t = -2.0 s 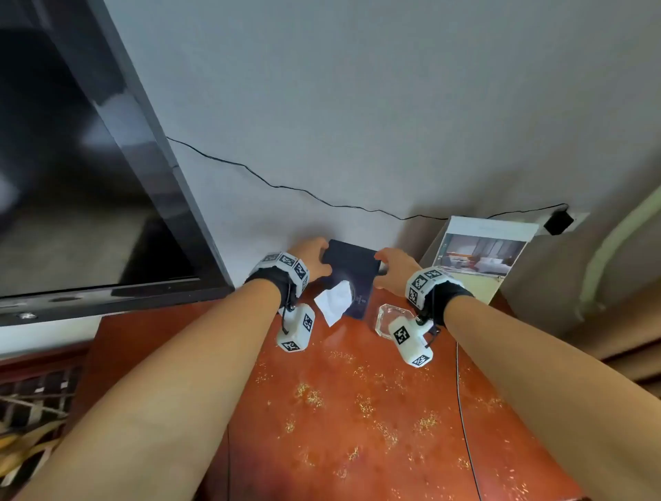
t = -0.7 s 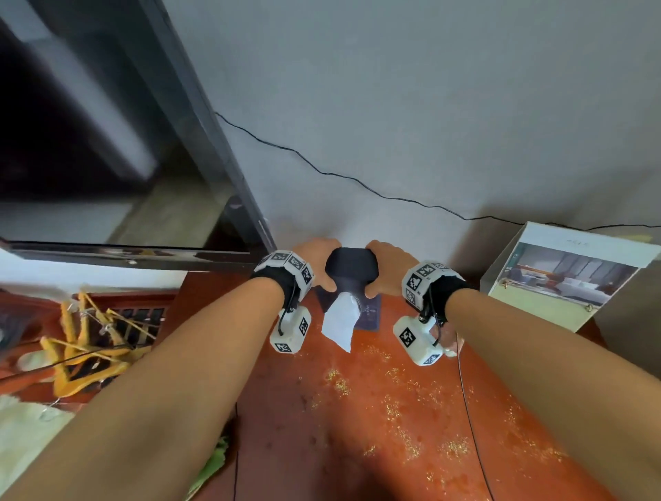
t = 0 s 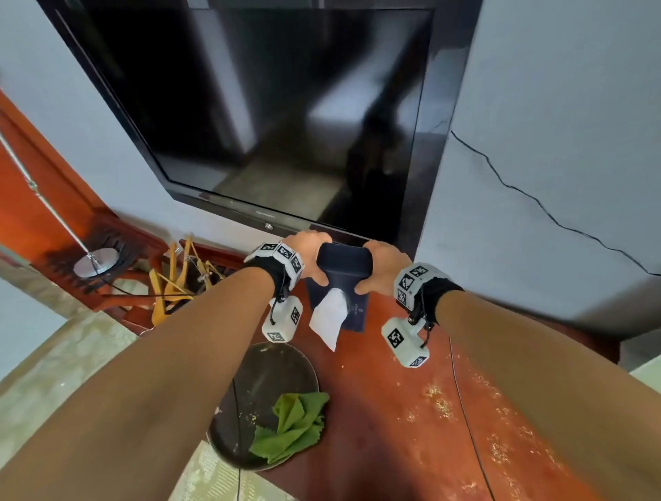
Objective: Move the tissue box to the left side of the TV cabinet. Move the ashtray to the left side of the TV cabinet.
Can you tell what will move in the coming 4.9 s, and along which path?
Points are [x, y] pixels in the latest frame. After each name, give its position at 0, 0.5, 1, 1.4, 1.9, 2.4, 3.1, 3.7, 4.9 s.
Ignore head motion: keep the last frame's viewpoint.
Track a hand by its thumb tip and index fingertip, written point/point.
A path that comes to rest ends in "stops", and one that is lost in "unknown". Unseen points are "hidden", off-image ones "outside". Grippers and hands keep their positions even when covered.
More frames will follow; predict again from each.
dark blue tissue box: [341, 284] [283, 259] [281, 251] stops
clear glass ashtray: [571, 386] [571, 386] [571, 386] [571, 386] [571, 386] [571, 386] [571, 386] [571, 386] [591, 384]
left hand: [320, 284]/[324, 253] [267, 259]/[271, 235] [263, 251]/[271, 230] [262, 252]/[261, 226] [265, 238]/[264, 230] [400, 307]/[401, 281] [546, 361]/[548, 349] [551, 375]/[563, 352] [565, 397]/[596, 364]
right hand: [355, 291]/[358, 260] [294, 268]/[305, 241] [290, 259]/[303, 238] [289, 258]/[307, 231] [310, 261]/[317, 246] [465, 332]/[471, 304] [634, 435]/[640, 426] [589, 418]/[594, 398] [583, 415]/[605, 376]

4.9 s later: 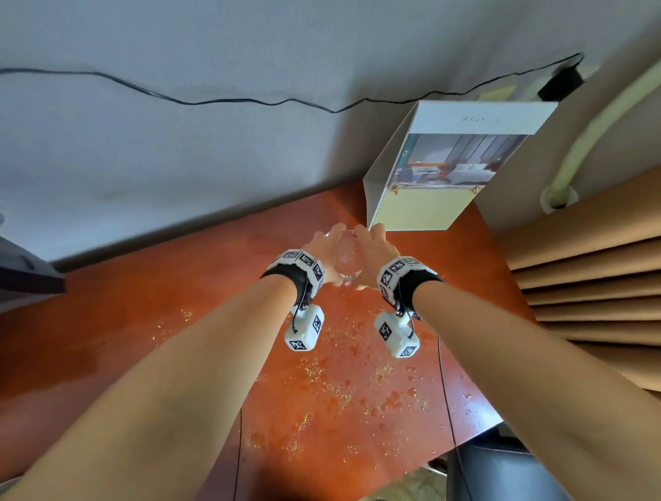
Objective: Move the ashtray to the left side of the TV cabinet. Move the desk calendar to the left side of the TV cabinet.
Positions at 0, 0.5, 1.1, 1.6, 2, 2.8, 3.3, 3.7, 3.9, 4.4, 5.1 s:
clear glass ashtray: [348, 255] [345, 256] [178, 420] outside outside outside outside outside outside stops
left hand: [335, 284]/[346, 229] [332, 307]/[336, 214] outside/[123, 367] outside outside outside outside outside outside outside outside/[256, 470]
right hand: [352, 293]/[356, 237] [358, 306]/[357, 225] [220, 487]/[169, 359] outside outside outside outside outside outside outside outside/[344, 460]

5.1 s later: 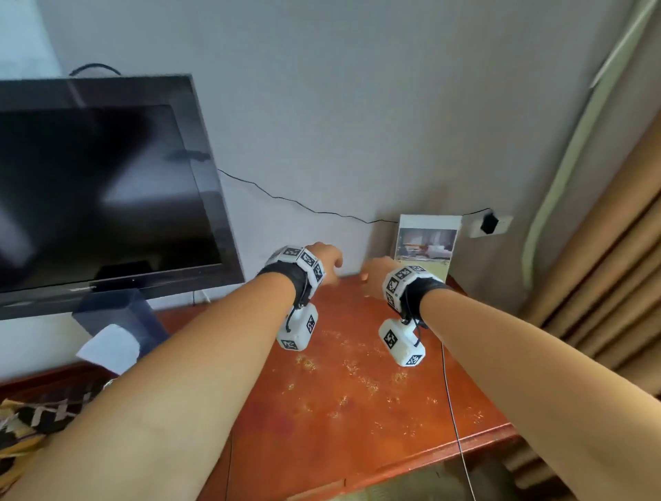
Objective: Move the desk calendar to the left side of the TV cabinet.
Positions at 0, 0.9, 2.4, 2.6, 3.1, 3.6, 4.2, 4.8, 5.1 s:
white and pale green desk calendar: [426, 247] [426, 247] [386, 245] [362, 251] [270, 297] [191, 323] [183, 318] [191, 310] [190, 310]
left hand: [333, 280]/[338, 264] [412, 230]/[406, 221] [393, 206]/[389, 196] [362, 208]/[358, 197] [239, 267]/[236, 254] [132, 297]/[136, 295] [126, 286]/[135, 281] [134, 279]/[144, 276] [132, 278]/[139, 272]
right hand: [360, 291]/[364, 285] [443, 240]/[445, 234] [422, 203]/[426, 190] [397, 208]/[401, 194] [298, 250]/[296, 240] [203, 277]/[201, 270] [182, 270]/[185, 269] [189, 279]/[195, 272] [190, 275]/[199, 262]

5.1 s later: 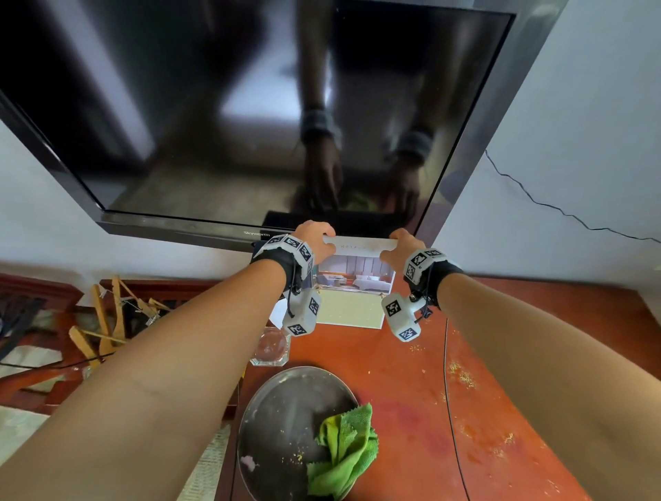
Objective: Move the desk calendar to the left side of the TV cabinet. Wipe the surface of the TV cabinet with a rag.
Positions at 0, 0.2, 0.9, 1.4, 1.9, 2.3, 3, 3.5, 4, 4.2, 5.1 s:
green rag: [344, 451] [344, 451] [344, 451] [344, 451] [344, 451] [344, 451] [345, 460] [358, 395] [373, 353] [384, 364] [382, 371]
left hand: [329, 245]/[332, 238] [331, 247]/[332, 235] [335, 298]/[333, 288] [320, 413]/[318, 408] [331, 424]/[335, 410] [346, 434]/[343, 436] [339, 430]/[339, 414] [339, 367]/[342, 373] [348, 308]/[359, 311] [360, 313]/[365, 305] [326, 305]/[325, 313]
right hand: [386, 256]/[391, 239] [387, 260]/[395, 241] [389, 301]/[391, 278] [375, 412]/[368, 399] [370, 420]/[363, 397] [367, 426]/[360, 404] [348, 428]/[354, 427] [358, 361]/[354, 356] [411, 336]/[401, 327] [429, 327]/[425, 317] [480, 350]/[466, 352]

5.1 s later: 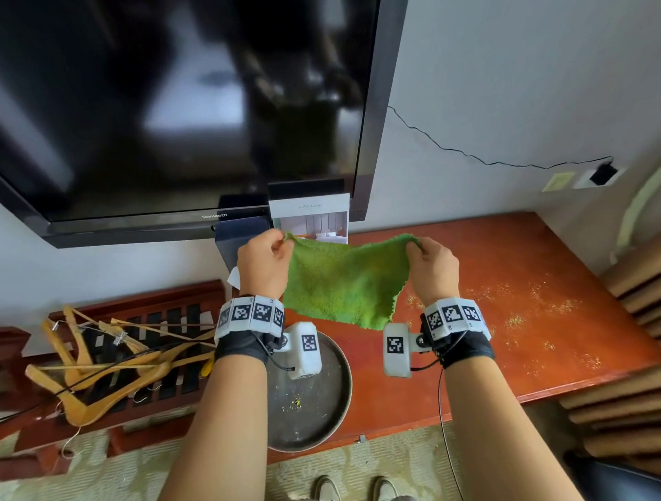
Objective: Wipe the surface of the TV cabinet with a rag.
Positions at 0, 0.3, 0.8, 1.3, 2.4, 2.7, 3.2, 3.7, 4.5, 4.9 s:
green rag: [346, 281] [340, 290] [340, 284] [336, 283] [358, 286] [365, 288] [359, 292] [339, 283] [340, 268] [382, 279]
left hand: [290, 239]/[291, 247] [304, 234]/[304, 250] [281, 238]/[286, 253] [316, 240]/[318, 248] [342, 242]/[357, 241] [353, 245]/[364, 248] [356, 252]/[362, 246] [329, 245]/[337, 240] [320, 236]/[324, 239] [362, 258]/[367, 256]
right hand: [414, 246]/[405, 252] [399, 258]/[381, 256] [415, 258]/[391, 260] [370, 262]/[368, 254] [357, 247]/[355, 239] [368, 248]/[368, 246] [360, 265]/[373, 270] [369, 275]/[374, 277] [371, 231]/[380, 242] [407, 216]/[411, 227]

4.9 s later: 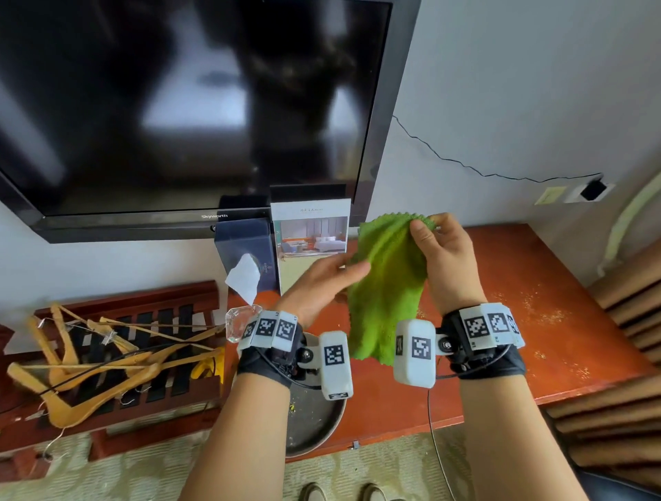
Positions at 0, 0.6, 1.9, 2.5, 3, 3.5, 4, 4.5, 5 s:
green rag: [387, 284] [425, 293] [651, 306] [594, 257] [579, 266] [561, 252] [550, 255] [517, 256] [532, 264]
left hand: [367, 263]/[372, 261] [405, 260]/[401, 257] [640, 268]/[639, 271] [539, 226]/[541, 232] [510, 232]/[507, 239] [511, 258]/[491, 244] [508, 276]/[479, 250] [503, 275]/[479, 250] [495, 269]/[479, 252]
right hand: [412, 223]/[415, 234] [448, 281]/[461, 241] outside/[640, 296] [599, 248]/[596, 256] [585, 257]/[583, 264] [550, 258]/[546, 254] [528, 256]/[529, 246] [508, 260]/[499, 250] [522, 266]/[514, 256]

